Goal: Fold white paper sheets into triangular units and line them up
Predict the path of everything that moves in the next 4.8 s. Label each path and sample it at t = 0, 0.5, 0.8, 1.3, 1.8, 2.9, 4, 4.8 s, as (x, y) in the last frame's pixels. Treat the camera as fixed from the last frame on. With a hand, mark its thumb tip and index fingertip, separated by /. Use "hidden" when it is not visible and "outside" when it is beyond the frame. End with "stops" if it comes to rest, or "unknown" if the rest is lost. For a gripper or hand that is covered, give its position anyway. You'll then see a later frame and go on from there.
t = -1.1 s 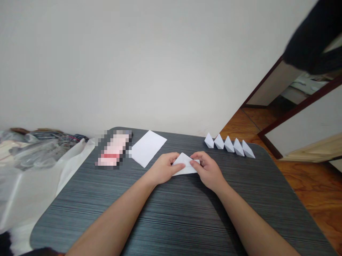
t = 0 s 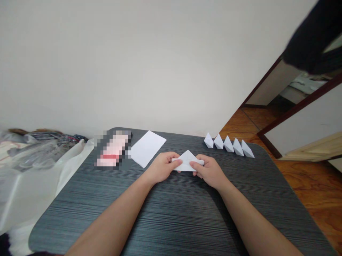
left hand: (182, 161)/(183, 165) (184, 162)/(186, 163) (184, 164)/(185, 168) (184, 165)/(183, 170) (183, 165)/(182, 170) (182, 161)/(182, 167) (180, 155)/(186, 157) (179, 156)/(182, 154)
right hand: (192, 163)/(194, 168) (192, 163)/(194, 168) (189, 166)/(189, 168) (188, 167)/(187, 170) (189, 167)/(190, 172) (194, 162)/(197, 170) stops

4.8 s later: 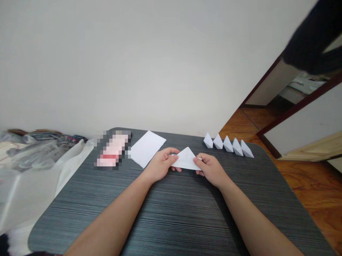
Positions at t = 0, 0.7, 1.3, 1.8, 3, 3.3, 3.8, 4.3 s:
folded white paper: (186, 160) (188, 168) (187, 163) (187, 171) (184, 167) (183, 164) stops
left hand: (179, 156)/(182, 154) (179, 158)/(182, 153) (181, 160)/(185, 158) (182, 160)/(182, 163) (184, 165)/(183, 168) (182, 163)/(183, 165) (182, 161)/(183, 164) (181, 165)/(183, 167)
right hand: (194, 160)/(196, 167) (196, 161)/(191, 160) (195, 161)/(191, 158) (191, 164)/(186, 155) (190, 164)/(191, 167) (195, 160)/(189, 160) (195, 165)/(185, 164) (191, 171)/(185, 168)

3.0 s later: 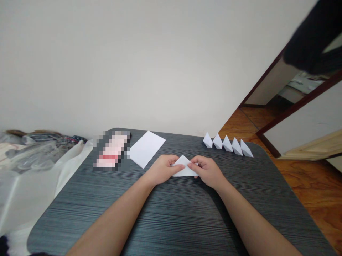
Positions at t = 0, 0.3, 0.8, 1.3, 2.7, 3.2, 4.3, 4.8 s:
folded white paper: (184, 167) (183, 165) (182, 163) (181, 164) (183, 159) stops
left hand: (183, 165)/(183, 168) (182, 163)/(183, 166) (182, 161)/(183, 164) (181, 165)/(182, 168) (184, 166)/(185, 161) (182, 163)/(184, 165) stops
right hand: (190, 165)/(191, 168) (194, 160)/(189, 161) (195, 166)/(185, 165) (191, 172)/(185, 169) (194, 160)/(194, 162) (194, 160)/(194, 160) (192, 162)/(190, 157) (192, 162)/(190, 158)

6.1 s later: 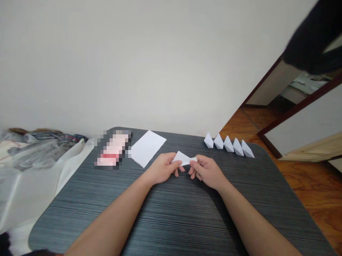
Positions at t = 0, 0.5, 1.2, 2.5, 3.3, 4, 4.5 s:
folded white paper: (183, 159) (183, 159) (184, 160) (187, 157) (185, 158) (188, 156) (189, 155)

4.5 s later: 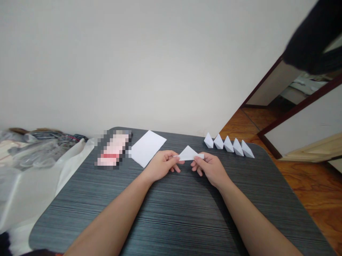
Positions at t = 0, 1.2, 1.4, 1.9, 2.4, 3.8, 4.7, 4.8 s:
folded white paper: (189, 154) (183, 158) (183, 158) (181, 162) stops
left hand: (181, 158)/(183, 162) (181, 159)/(180, 156) (181, 160)/(180, 157) (184, 165)/(185, 166) (183, 162)/(184, 166) (183, 162)/(185, 168) (185, 164)/(186, 168) (185, 164)/(187, 161)
right hand: (195, 157)/(194, 164) (195, 159)/(195, 157) (194, 160)/(192, 158) (192, 162)/(191, 168) (194, 161)/(193, 158) (191, 163)/(188, 164) (193, 161)/(191, 166) (193, 161)/(191, 166)

